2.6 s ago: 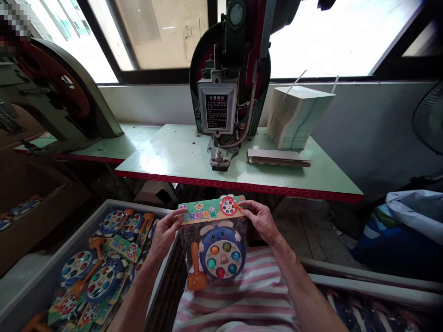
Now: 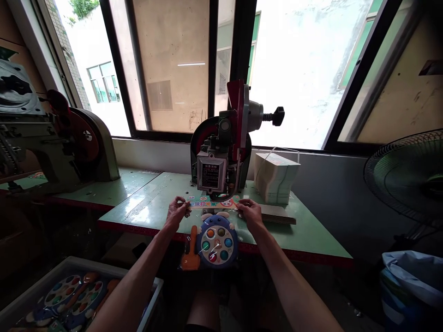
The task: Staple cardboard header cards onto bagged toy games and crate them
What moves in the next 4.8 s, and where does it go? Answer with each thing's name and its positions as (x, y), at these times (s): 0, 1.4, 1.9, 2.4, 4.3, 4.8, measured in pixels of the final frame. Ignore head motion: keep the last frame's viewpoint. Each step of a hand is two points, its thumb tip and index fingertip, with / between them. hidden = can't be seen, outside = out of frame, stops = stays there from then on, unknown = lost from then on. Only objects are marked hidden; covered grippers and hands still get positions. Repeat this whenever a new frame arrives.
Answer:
bagged blue toy game with header card: (213, 234) (189, 238) (188, 256) (196, 304) hidden hidden
folding cardboard header card: (273, 211) (273, 211) (273, 211) (273, 211) (273, 211) (261, 212)
left hand: (193, 201)/(184, 202) (179, 211)/(180, 214) (175, 221)/(175, 229) outside/(151, 331) outside (174, 326)/(176, 319)
right hand: (236, 203)/(240, 203) (212, 214)/(210, 220) (210, 219)/(206, 227) (213, 266)/(214, 274) (227, 258)/(228, 255) (269, 217)/(266, 197)

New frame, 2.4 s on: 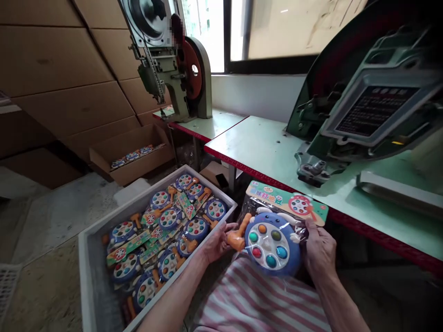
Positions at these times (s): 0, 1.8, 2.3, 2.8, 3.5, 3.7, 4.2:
folding cardboard header card: (401, 193) (401, 193) (398, 195) (407, 199) (323, 261) (311, 252) (316, 259)
left hand: (228, 222)/(237, 226) (184, 256)/(184, 255) (254, 233)/(254, 230) unknown
right hand: (307, 217)/(300, 223) (341, 220)/(336, 217) (437, 208)/outside outside outside outside unknown

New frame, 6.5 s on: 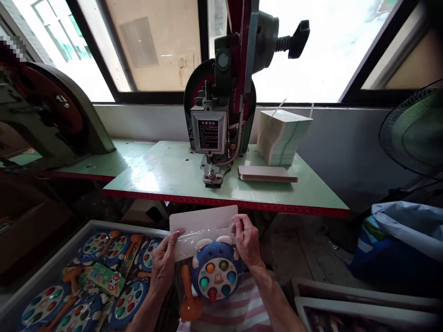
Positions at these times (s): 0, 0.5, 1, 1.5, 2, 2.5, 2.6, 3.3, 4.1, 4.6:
folding cardboard header card: (204, 231) (203, 221) (203, 219) (204, 215) (205, 216) (203, 225) (204, 225) (207, 223) (229, 175) (229, 169)
bagged blue toy game with orange hammer: (211, 271) (208, 273) (209, 272) (210, 271) (211, 273) (211, 272) (211, 272) (214, 271) (229, 211) (229, 204)
left hand: (176, 236)/(183, 233) (176, 231)/(171, 214) (171, 226)/(175, 226) (174, 226)/(175, 224) (176, 227)/(173, 218) (175, 230)/(178, 227) (173, 231)/(178, 224) (181, 233)/(182, 225) (204, 176)/(197, 176) (206, 167)/(197, 167)
right hand: (236, 219)/(232, 224) (233, 216)/(231, 221) (234, 216)/(235, 222) (236, 214)/(239, 220) (237, 217)/(236, 204) (238, 220)/(232, 221) (235, 221)/(232, 219) (235, 220)/(234, 215) (254, 176)/(260, 177) (253, 168)/(259, 169)

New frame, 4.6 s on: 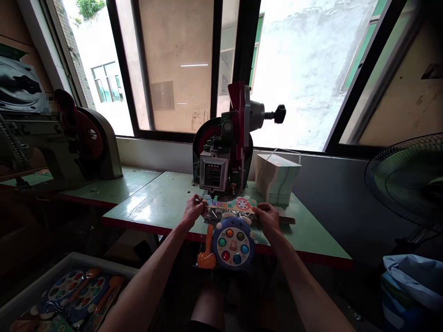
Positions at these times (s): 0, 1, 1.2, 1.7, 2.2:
folding cardboard header card: (230, 205) (212, 202) (212, 203) (192, 204) (188, 203)
bagged blue toy game with orange hammer: (228, 243) (212, 241) (214, 241) (195, 243) (194, 243)
left hand: (208, 201)/(200, 200) (189, 201)/(181, 202) (192, 203)/(191, 206) (184, 209)/(183, 212) (179, 209)/(179, 213)
right hand: (252, 206)/(258, 207) (232, 200)/(239, 203) (232, 198)/(239, 201) (217, 213)/(216, 219) (215, 213)/(214, 219)

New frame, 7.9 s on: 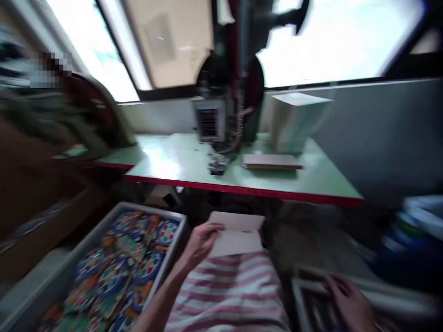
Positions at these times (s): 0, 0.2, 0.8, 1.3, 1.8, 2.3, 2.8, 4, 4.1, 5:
folding cardboard header card: (235, 233) (244, 225) (261, 235) (282, 264) (250, 219) (231, 227) (211, 213) (205, 200) stops
bagged blue toy game with orange hammer: hidden hidden outside (353, 305) (247, 238) (226, 244) (216, 244) (206, 243) stops
left hand: (216, 234)/(226, 231) (231, 223)/(234, 222) (250, 231)/(251, 230) (277, 286)/(280, 253) (229, 213)/(236, 222) (208, 219)/(216, 229) (190, 214)/(197, 218) (180, 208)/(176, 192) (182, 208)/(180, 199) (182, 204)/(183, 208)
right hand: (336, 276)/(337, 285) (362, 302)/(359, 305) (385, 319)/(382, 314) (412, 279)/(405, 287) (286, 218)/(290, 211) (263, 214)/(261, 218) (245, 206)/(244, 208) (233, 204)/(234, 209) (234, 205)/(235, 209) (234, 201)/(239, 196)

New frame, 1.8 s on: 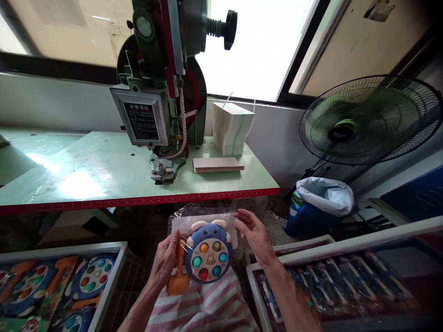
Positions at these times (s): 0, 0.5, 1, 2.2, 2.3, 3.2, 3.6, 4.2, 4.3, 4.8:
folding cardboard header card: (204, 229) (184, 246) (157, 236) (147, 223) (150, 223) (148, 220) (148, 222) (147, 231) (149, 230) (151, 226)
bagged blue toy game with orange hammer: (203, 253) (180, 270) (167, 275) (152, 283) (154, 281) (153, 279) (151, 281) (152, 281) (154, 281) (155, 271)
left hand: (180, 231)/(190, 236) (153, 246)/(167, 254) (125, 248)/(137, 248) (103, 247)/(96, 222) (107, 246)/(104, 231) (107, 241)/(110, 243) (106, 244)/(109, 232) (102, 252)/(114, 242) (104, 251)/(115, 240) (113, 242)/(115, 236)
right hand: (236, 220)/(238, 211) (216, 220)/(215, 225) (197, 217)/(197, 218) (184, 219)/(186, 223) (185, 219)/(187, 223) (185, 214)/(191, 207) (185, 216)/(185, 202) (182, 221)/(179, 218) (183, 221)/(179, 217) (188, 216)/(192, 211)

